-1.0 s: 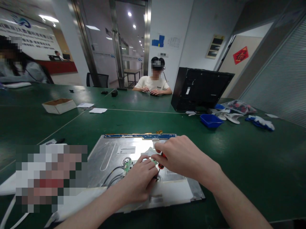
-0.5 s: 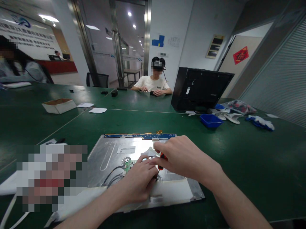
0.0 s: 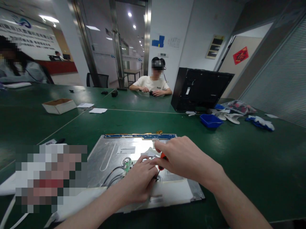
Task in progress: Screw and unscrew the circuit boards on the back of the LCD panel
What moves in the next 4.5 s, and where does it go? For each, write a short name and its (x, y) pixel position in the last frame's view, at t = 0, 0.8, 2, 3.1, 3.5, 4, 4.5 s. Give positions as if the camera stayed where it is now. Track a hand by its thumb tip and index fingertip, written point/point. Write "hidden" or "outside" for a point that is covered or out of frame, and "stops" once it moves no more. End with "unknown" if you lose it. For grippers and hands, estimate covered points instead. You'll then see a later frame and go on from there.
left hand: (153, 181)/(158, 181) (154, 181)/(159, 178) (154, 179)/(159, 178) (153, 179)/(157, 179) (153, 180)/(161, 175) (154, 179)/(157, 179) (155, 177)/(159, 177)
right hand: (155, 160)/(160, 154) (160, 163)/(158, 156) (159, 162)/(160, 156) (156, 159)/(162, 154) (161, 164)/(160, 155) (160, 162)/(159, 155) (160, 165)/(158, 157)

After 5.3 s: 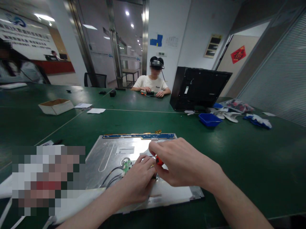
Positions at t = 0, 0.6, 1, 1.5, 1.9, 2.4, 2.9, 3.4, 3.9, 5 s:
right hand: (158, 163)/(156, 158) (155, 168)/(156, 161) (154, 170)/(158, 165) (157, 169)/(160, 164) (157, 169)/(160, 166) (158, 169)/(157, 166) (161, 168)/(159, 166) (156, 167)/(160, 162) (161, 166)/(160, 163) (161, 163)/(164, 160)

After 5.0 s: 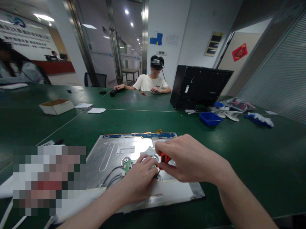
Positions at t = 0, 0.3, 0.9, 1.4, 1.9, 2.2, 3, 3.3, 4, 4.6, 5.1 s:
orange-handled screwdriver: (164, 160) (164, 160) (161, 161) (161, 162) (166, 158) (177, 141) (174, 177) (185, 166) (210, 157) (202, 149) (209, 148)
LCD panel with circuit boards: (138, 169) (138, 169) (138, 169) (138, 169) (138, 169) (138, 169) (136, 169) (157, 166) (188, 162) (205, 155) (218, 154)
left hand: (155, 179)/(162, 173) (155, 179)/(161, 173) (156, 178)/(161, 174) (157, 176)/(161, 173) (154, 180)/(159, 177) (152, 172)/(154, 163) (101, 200)/(105, 173) (120, 199)/(126, 171) (173, 199)/(165, 167) (175, 180)/(164, 156) (195, 178)/(180, 153)
right hand: (162, 163)/(165, 159) (162, 163)/(166, 160) (158, 163)/(162, 160) (160, 165)/(161, 163) (162, 160)/(163, 156) (166, 145)/(175, 141) (172, 173)/(170, 166) (180, 162)/(181, 162) (207, 155)/(207, 156) (197, 150)/(198, 151) (207, 149)/(205, 150)

